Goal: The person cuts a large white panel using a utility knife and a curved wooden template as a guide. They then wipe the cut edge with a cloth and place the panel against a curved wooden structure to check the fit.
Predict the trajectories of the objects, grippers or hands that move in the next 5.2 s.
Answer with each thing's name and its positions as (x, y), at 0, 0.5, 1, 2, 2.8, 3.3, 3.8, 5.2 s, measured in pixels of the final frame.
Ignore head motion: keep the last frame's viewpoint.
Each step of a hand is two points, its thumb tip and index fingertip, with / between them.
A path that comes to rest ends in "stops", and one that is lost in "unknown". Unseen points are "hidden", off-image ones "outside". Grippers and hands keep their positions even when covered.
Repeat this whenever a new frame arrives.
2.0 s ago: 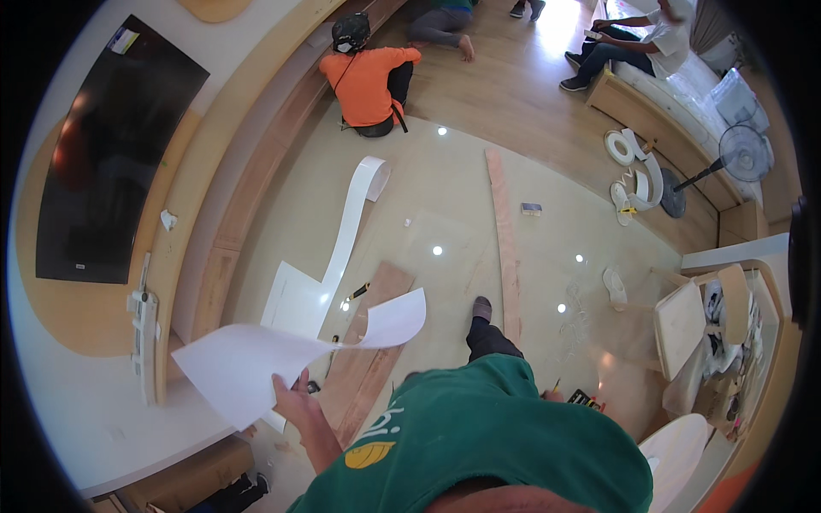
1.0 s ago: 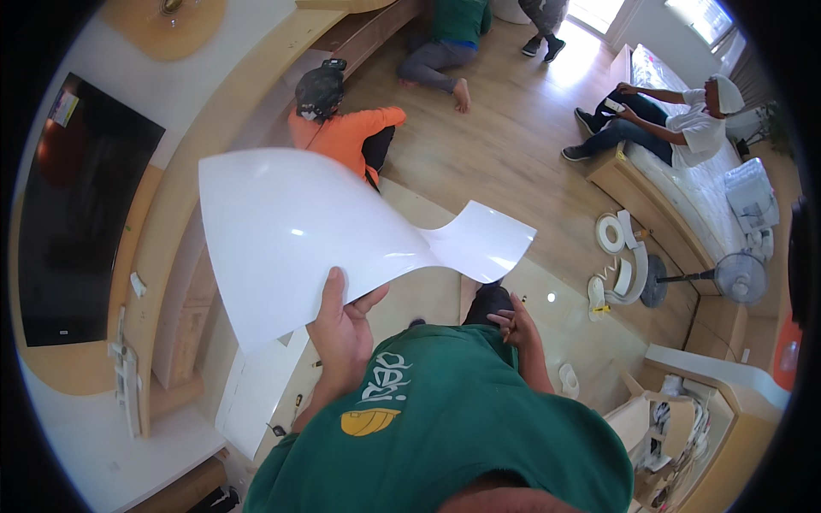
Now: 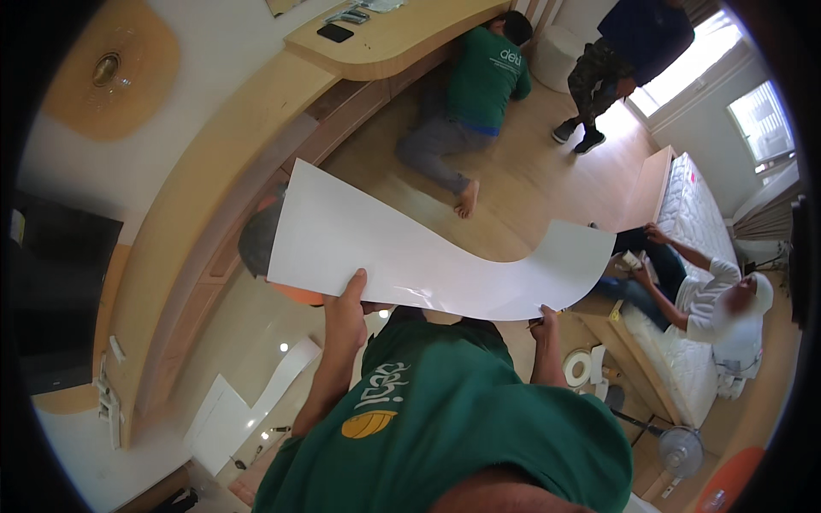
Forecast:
large white flexible panel: (417, 265) (395, 182) (378, 168) (376, 155) (384, 166) (392, 164) (390, 162) (364, 177)
yellow pencil: (534, 324) (508, 213) (455, 165) (415, 150) (408, 154) stops
left hand: (361, 272)/(359, 260) (296, 184)/(291, 191) (291, 195)/(288, 206) (297, 261)/(294, 268) (323, 277)/(327, 278) (323, 273)/(327, 273) (330, 277)/(335, 276) (324, 285)/(324, 280)
right hand: (542, 303)/(540, 301) (500, 202)/(499, 207) (442, 160)/(444, 163) (404, 145)/(402, 150) (401, 152)/(400, 152) stops

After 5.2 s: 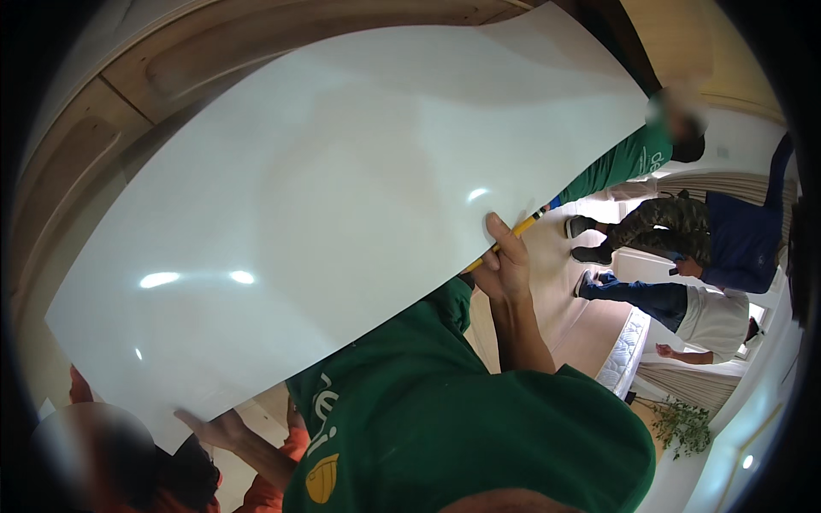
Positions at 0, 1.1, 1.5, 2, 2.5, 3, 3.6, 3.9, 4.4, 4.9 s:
large white flexible panel: (340, 199) (321, 168) (337, 145) (308, 169) (295, 180) (282, 189) (307, 100) (300, 86) (296, 56) (147, 115)
yellow pencil: (509, 236) (497, 230) (505, 229) (497, 230) (503, 234) (501, 228) (487, 162) (489, 144) (503, 87) outside
left hand: (177, 410)/(176, 383) (173, 435)/(164, 402) (156, 436)/(147, 404) (162, 454)/(148, 422) (169, 485)/(154, 454) (173, 500)/(157, 473) (147, 478)/(129, 455) (141, 468)/(124, 444) (132, 454)/(116, 427) (125, 481)/(90, 409)
right hand: (494, 217)/(482, 213) (484, 213)/(470, 208) (490, 208)/(476, 209) (483, 206)/(470, 201) (497, 201)/(479, 212) (497, 196)/(474, 201) (472, 125)/(471, 150) (471, 114)/(468, 139) (500, 54)/(475, 75) outside/(433, 27)

